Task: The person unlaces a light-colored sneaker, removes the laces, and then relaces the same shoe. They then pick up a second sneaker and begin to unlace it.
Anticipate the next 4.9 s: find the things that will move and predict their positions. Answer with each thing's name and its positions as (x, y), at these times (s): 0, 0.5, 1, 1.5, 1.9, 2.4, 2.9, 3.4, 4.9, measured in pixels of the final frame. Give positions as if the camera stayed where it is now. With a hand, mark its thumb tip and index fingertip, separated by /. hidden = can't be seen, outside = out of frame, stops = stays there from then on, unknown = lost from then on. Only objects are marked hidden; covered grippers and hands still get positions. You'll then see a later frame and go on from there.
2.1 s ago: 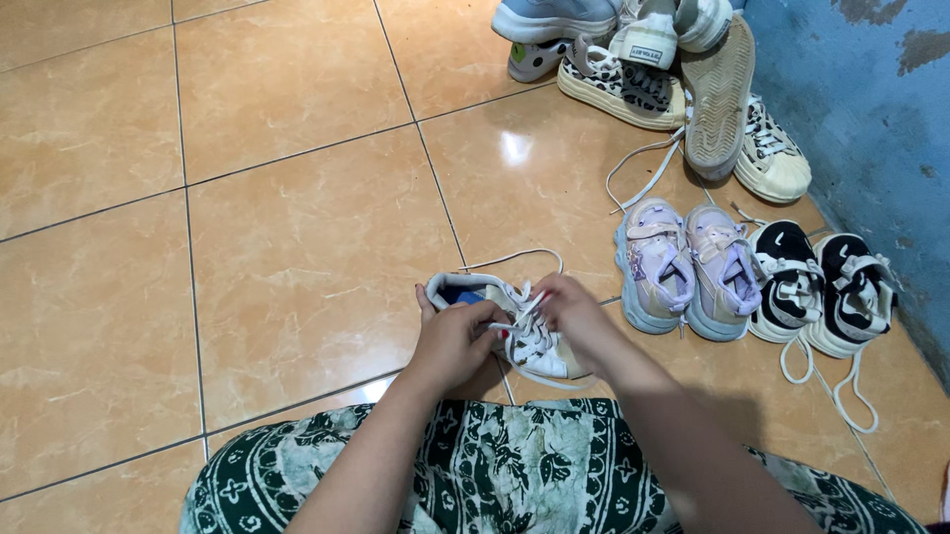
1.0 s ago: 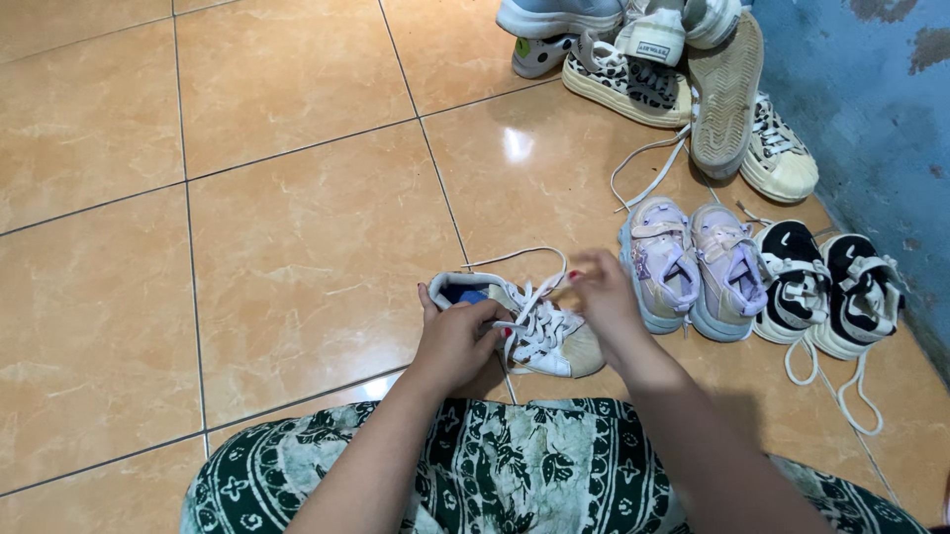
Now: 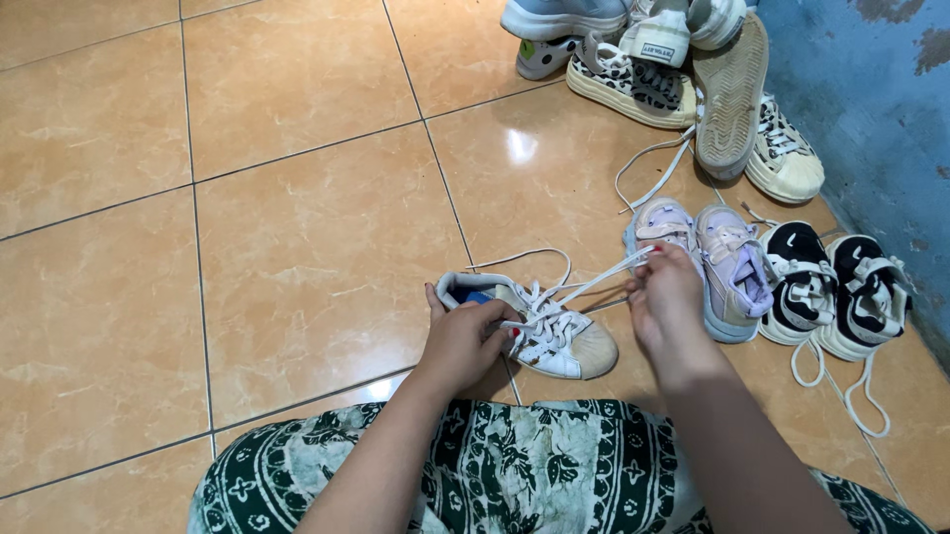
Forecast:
white sneaker with beige toe cap: (531, 328) (536, 334) (533, 340) (533, 341) (523, 344) (524, 348) (523, 322) (515, 322) (524, 323)
white shoelace: (564, 301) (571, 302) (579, 309) (552, 301) (536, 311) (535, 297) (521, 286) (526, 294) (547, 290)
left hand: (507, 333)/(515, 327) (514, 341)/(519, 337) (514, 346)/(518, 338) (506, 327)/(515, 306) (505, 321)/(509, 300) (498, 317)/(487, 326) (492, 314)/(481, 323) (480, 310)/(479, 307) (490, 313)/(487, 310)
right hand: (648, 254)/(647, 240) (691, 242)/(686, 232) (717, 234)/(718, 220) (582, 262)/(578, 240) (538, 339)/(547, 333) (548, 309)/(557, 311) (539, 313)/(544, 309) (566, 298)/(557, 313) (626, 265)/(630, 266)

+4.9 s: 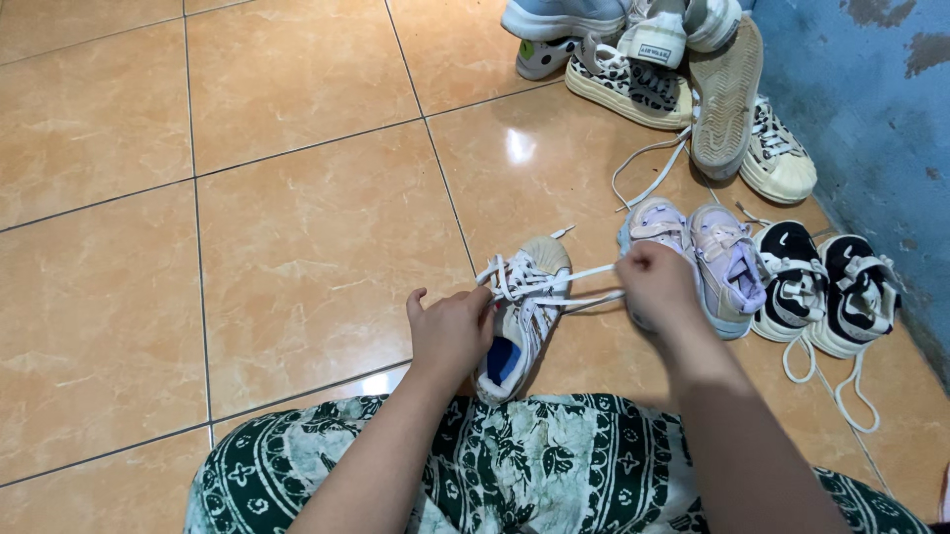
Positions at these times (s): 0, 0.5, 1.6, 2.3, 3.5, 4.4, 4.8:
white sneaker with beige toe cap: (522, 317) (519, 318) (532, 322) (522, 324) (532, 348) (524, 344) (522, 335)
white shoelace: (545, 286) (518, 282) (550, 284) (520, 283) (547, 304) (535, 308) (517, 299)
left hand: (489, 308)/(486, 305) (491, 308)/(490, 308) (498, 311)/(496, 311) (500, 310)/(497, 287) (506, 327)/(522, 312) (497, 308)/(492, 305) (498, 313)/(498, 308)
right hand: (623, 261)/(627, 263) (536, 303)/(534, 300) (637, 253)/(642, 246) (537, 313)/(534, 304) (564, 275)/(556, 261) (550, 326)/(555, 328) (521, 317)/(535, 319)

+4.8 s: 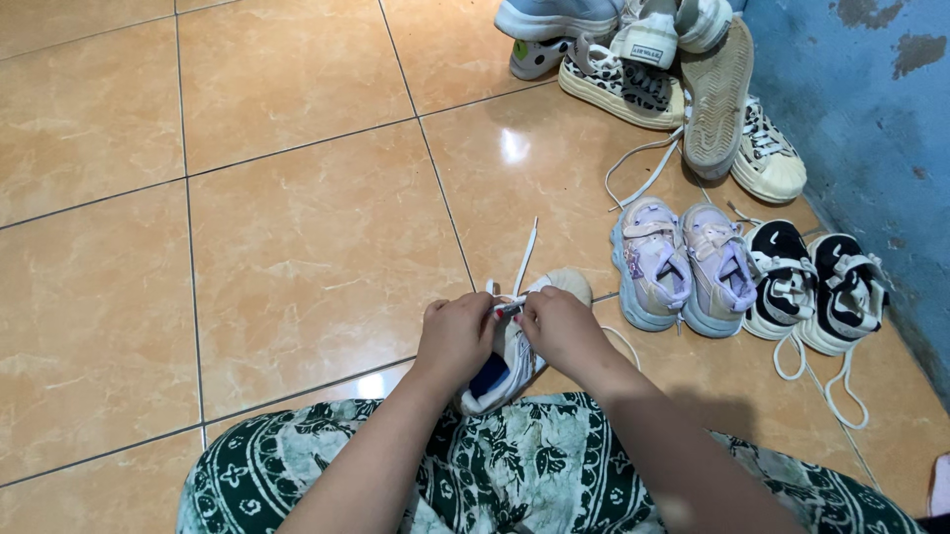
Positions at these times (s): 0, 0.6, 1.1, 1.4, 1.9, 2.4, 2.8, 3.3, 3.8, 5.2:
white sneaker with beige toe cap: (518, 338) (522, 341) (517, 338) (504, 321) (511, 321) (525, 329) (515, 323) (522, 327) (518, 335) (504, 320)
white shoelace: (514, 303) (515, 304) (513, 302) (510, 296) (515, 294) (517, 295) (536, 303) (516, 296) (527, 314) (522, 298)
left hand: (494, 317)/(494, 311) (496, 317)/(494, 313) (483, 310)/(481, 310) (465, 297)/(461, 298) (480, 307)/(477, 307) (497, 315)/(488, 314) (482, 306)/(474, 309) (498, 321)/(492, 319) (484, 308)/(475, 311) (520, 348)/(515, 316)
right hand: (517, 321)/(531, 323) (524, 314)/(532, 326) (523, 316)/(521, 308) (534, 338)/(524, 338) (534, 307)/(541, 299) (530, 316)/(528, 309) (607, 335)/(601, 339) (524, 316)/(529, 303) (542, 339)/(549, 349) (538, 325)/(523, 307)

